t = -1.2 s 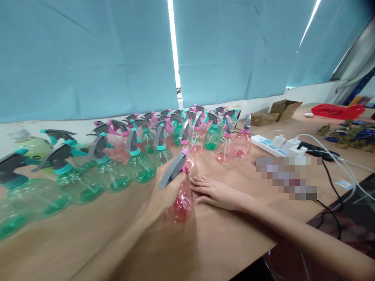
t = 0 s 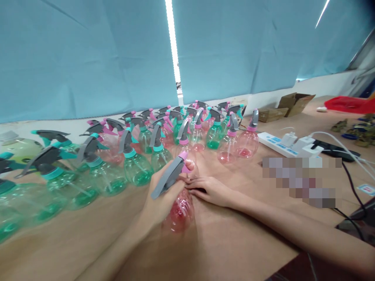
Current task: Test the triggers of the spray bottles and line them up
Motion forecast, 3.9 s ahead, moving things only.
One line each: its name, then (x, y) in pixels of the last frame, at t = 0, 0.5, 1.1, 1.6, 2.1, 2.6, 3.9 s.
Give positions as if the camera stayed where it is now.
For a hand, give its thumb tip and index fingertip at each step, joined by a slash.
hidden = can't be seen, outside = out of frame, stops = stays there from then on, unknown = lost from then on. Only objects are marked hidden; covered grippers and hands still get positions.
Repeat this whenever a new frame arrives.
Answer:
left hand: (184, 180)/(191, 167) (185, 177)/(189, 170) (184, 179)/(189, 172) (184, 179)/(188, 174) (183, 181)/(187, 181) unknown

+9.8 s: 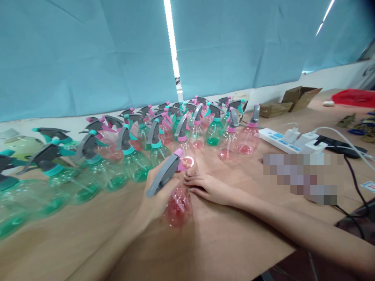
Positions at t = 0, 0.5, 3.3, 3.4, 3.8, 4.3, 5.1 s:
pink spray bottle with grey trigger: (175, 196) (175, 194) (204, 167) (210, 160) (211, 154) (205, 144) (205, 140)

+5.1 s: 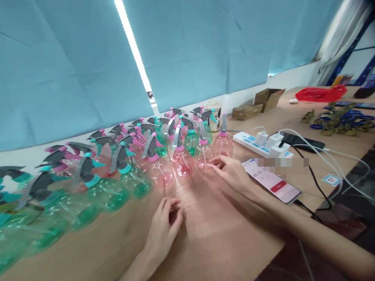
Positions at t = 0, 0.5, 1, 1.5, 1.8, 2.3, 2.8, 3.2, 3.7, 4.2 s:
pink spray bottle with grey trigger: (203, 149) (204, 149) (202, 151) (189, 204) (155, 238) (139, 249) (142, 243) (142, 240) (144, 235) (144, 236)
left hand: (179, 209)/(181, 206) (179, 207)/(180, 206) (179, 207)/(180, 206) (180, 210)/(173, 188) (171, 213)/(162, 189) (157, 211)/(156, 209) (152, 208)/(151, 213) (152, 211)/(157, 208) (156, 207)/(155, 209) (155, 208)/(152, 209)
right hand: (212, 165)/(212, 165) (200, 155)/(208, 136) (198, 155)/(204, 145) (184, 211)/(196, 193) (153, 244)/(164, 215) (166, 235)/(163, 216) (173, 207)/(167, 206) (170, 207)/(164, 208) stops

